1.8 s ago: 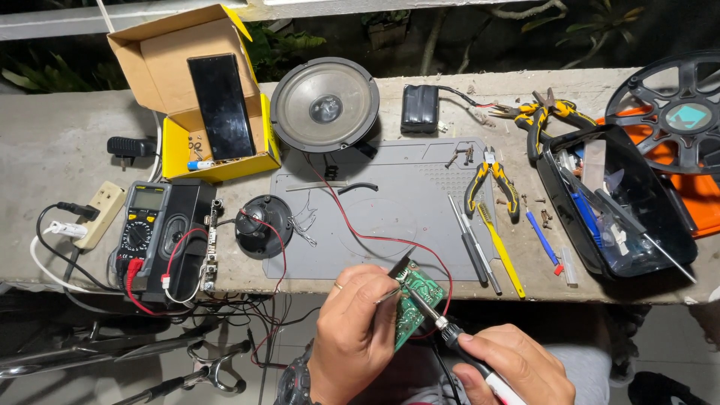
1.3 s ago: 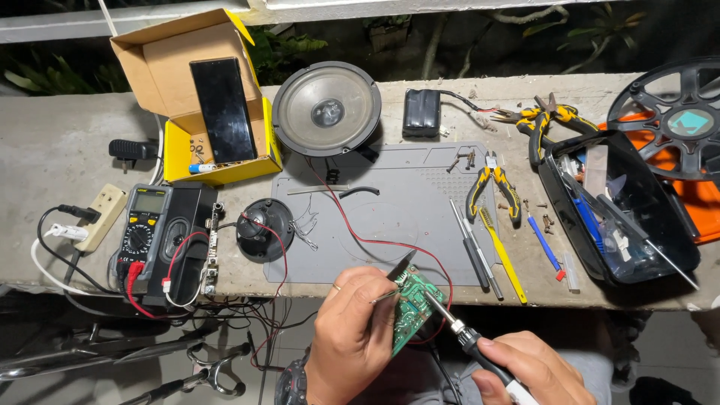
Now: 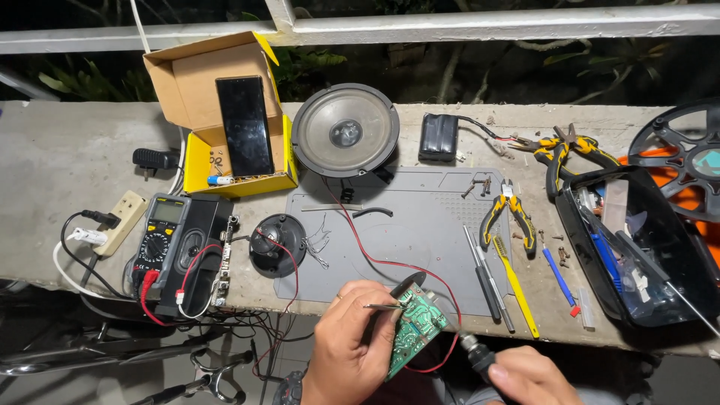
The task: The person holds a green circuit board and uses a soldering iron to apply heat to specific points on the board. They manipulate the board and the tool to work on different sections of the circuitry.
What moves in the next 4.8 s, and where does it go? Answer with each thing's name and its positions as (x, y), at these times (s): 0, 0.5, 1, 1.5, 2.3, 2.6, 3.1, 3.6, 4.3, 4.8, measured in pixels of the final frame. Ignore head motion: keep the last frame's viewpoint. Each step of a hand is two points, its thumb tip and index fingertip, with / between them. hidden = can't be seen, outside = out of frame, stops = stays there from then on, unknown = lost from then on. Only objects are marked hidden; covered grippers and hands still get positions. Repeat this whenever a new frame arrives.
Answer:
green circuit board: (414, 326) (407, 326) (396, 335) (401, 342) (405, 340) stops
soldering iron: (479, 357) (452, 318) (453, 317) (461, 323) (457, 328) (458, 327) (456, 324) stops
metal tweezers: (382, 307) (379, 303) (342, 293) (337, 314) (376, 299) (377, 295) (379, 284) (379, 282) (372, 283) (379, 283)
left hand: (392, 309)/(394, 307) (388, 306)/(388, 308) (363, 301)/(365, 295) (346, 338)/(351, 326) (390, 322)/(381, 309) (391, 315)/(373, 314) (394, 312)/(372, 307) (387, 308)/(371, 305) (385, 313)/(378, 303) (396, 311)/(373, 311)
right hand: (499, 384)/(493, 367) (422, 341)/(433, 324) (426, 347)/(434, 324) (431, 352)/(444, 331) (430, 351)/(438, 329) (431, 351)/(440, 327) stops

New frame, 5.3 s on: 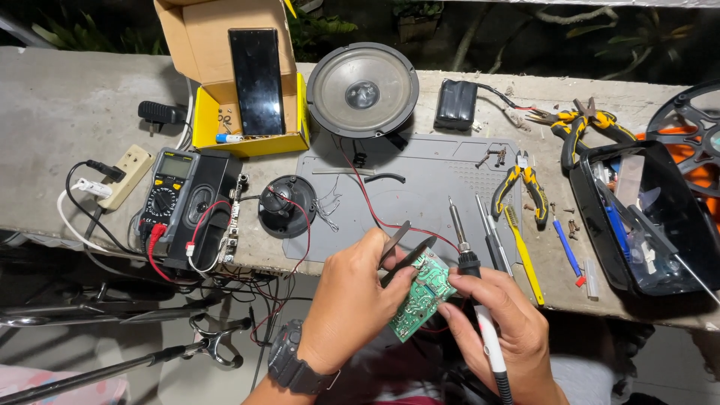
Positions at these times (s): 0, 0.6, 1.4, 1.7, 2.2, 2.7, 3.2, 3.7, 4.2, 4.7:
green circuit board: (420, 292) (424, 294) (426, 298) (426, 296) (426, 297) (425, 300) (428, 305) (411, 296) (407, 290) (415, 295)
metal tweezers: (395, 240) (399, 243) (402, 247) (402, 249) (404, 247) (394, 249) (391, 263) (351, 233) (326, 236) (361, 267)
left hand: (409, 270)/(392, 266) (411, 270)/(397, 265) (414, 272)/(403, 265) (414, 273)/(397, 271) (411, 272)/(397, 270) (406, 280)/(405, 268) (405, 297)/(414, 276) (367, 245)/(387, 255) (354, 249)/(352, 248) (387, 302)/(365, 289)

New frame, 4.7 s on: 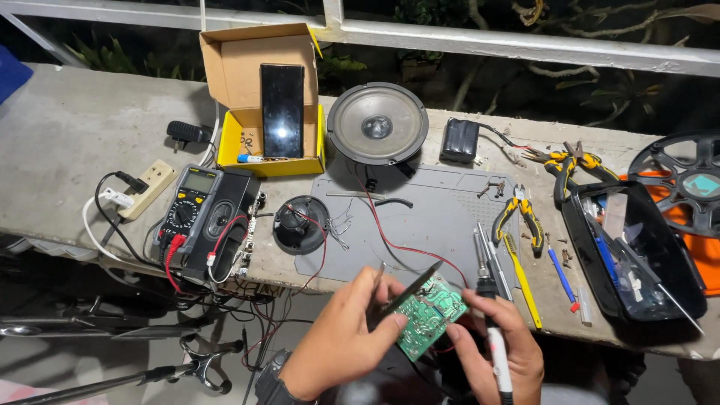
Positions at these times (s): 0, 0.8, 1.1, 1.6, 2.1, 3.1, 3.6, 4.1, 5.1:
green circuit board: (426, 314) (435, 312) (421, 297) (432, 293) (433, 293) (420, 298) stops
soldering iron: (489, 301) (486, 301) (463, 306) (468, 300) (470, 297) (470, 297) (474, 298) (475, 295) (471, 300)
metal tweezers: (377, 285) (380, 300) (359, 293) (371, 289) (376, 282) (361, 276) stops
left hand: (401, 320)/(379, 306) (404, 312)/(380, 317) (388, 299)/(368, 307) (397, 289)/(380, 297) (395, 288)/(393, 284) (388, 287)/(370, 284) (392, 289)/(369, 291) (392, 288)/(372, 290) (384, 291)/(367, 293)
right hand: (450, 328)/(472, 298) (448, 326)/(472, 296) (417, 342)/(450, 305) (425, 337)/(457, 298) (428, 337)/(460, 296) (420, 343)/(459, 293) (423, 343)/(462, 294) (423, 343)/(463, 291) (419, 345)/(459, 298)

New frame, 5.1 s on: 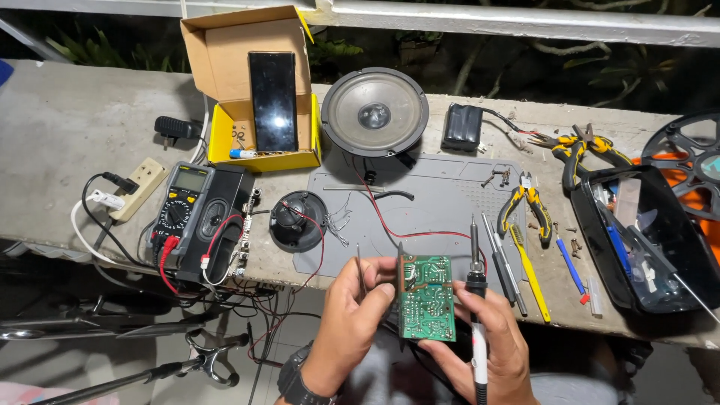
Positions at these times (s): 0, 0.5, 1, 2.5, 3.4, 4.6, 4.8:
green circuit board: (426, 297) (420, 303) (420, 301) (428, 309) (439, 322) stops
soldering iron: (476, 296) (472, 298) (470, 294) (484, 309) (502, 309) stops
metal tweezers: (361, 273) (368, 276) (368, 275) (381, 284) (391, 281) stops
left hand: (385, 289)/(367, 292) (397, 285)/(378, 293) (396, 284)/(375, 294) (400, 307)/(389, 300) (414, 300)/(401, 296) (421, 302)/(398, 297) (423, 302)/(404, 298)
right hand: (422, 343)/(464, 294) (415, 348)/(460, 296) (411, 348)/(458, 293) (427, 367)/(474, 310) (446, 346)/(490, 304) stops

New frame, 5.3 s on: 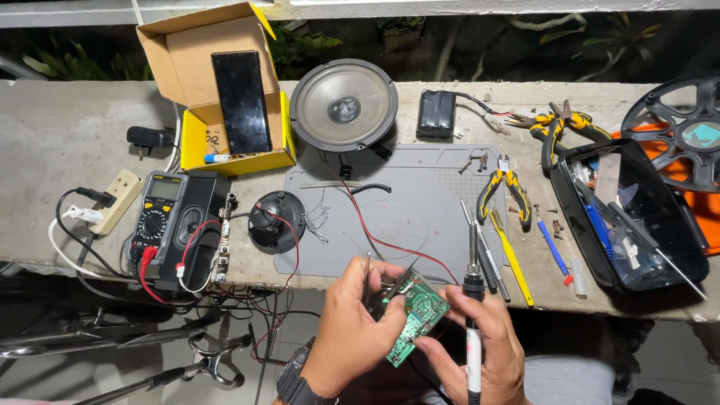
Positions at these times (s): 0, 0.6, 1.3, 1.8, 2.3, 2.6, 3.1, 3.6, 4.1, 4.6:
green circuit board: (414, 316) (405, 301) (420, 301) (414, 300) (400, 299) (403, 301) (405, 306) (399, 312) (409, 306) (412, 304)
soldering iron: (474, 300) (470, 279) (513, 294) (488, 278) (462, 262) (465, 263) (472, 269) (470, 272) (485, 268) (485, 263)
metal tweezers: (367, 280) (359, 273) (354, 274) (367, 268) (382, 267) (384, 268) (378, 262) (363, 265) (362, 261) (361, 259)
left hand: (396, 299)/(374, 294) (388, 280)/(368, 285) (373, 289)/(356, 293) (385, 280)/(366, 283) (376, 289)/(371, 285) (381, 289)/(368, 289) (388, 290)/(369, 287) (385, 290)/(359, 287) (386, 285)/(365, 287) (383, 279)/(363, 285)
right hand: (420, 341)/(461, 297) (412, 329)/(459, 281) (491, 306)/(463, 299) (480, 293)/(457, 288) (414, 312)/(455, 265) (419, 313)/(458, 266) (421, 326)/(464, 273) (421, 330)/(462, 276) (443, 321)/(480, 270) (447, 312)/(484, 262)

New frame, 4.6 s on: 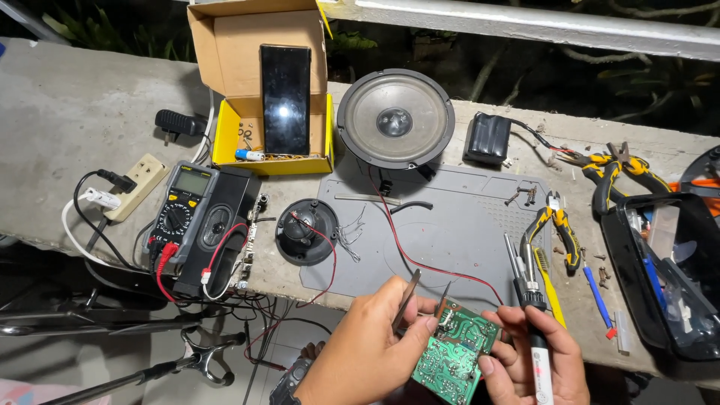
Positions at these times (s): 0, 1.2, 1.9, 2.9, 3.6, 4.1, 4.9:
green circuit board: (454, 350) (470, 322) (483, 338) (486, 349) (510, 348) (510, 351) (512, 353)
soldering iron: (533, 313) (560, 310) (580, 342) (563, 344) (563, 351) stops
metal tweezers: (407, 296) (412, 319) (438, 333) (434, 308) (484, 333) stops
left hand: (431, 322)/(407, 325) (425, 336)/(426, 320) (443, 328)/(437, 342) (461, 323)/(462, 304) (500, 334)/(498, 325) (500, 333)/(499, 326) (495, 333)/(500, 333)
right hand: (486, 360)/(531, 311) (504, 326)/(562, 288) (506, 350)/(569, 331) (496, 358)/(550, 337) (496, 367)/(551, 345) stops

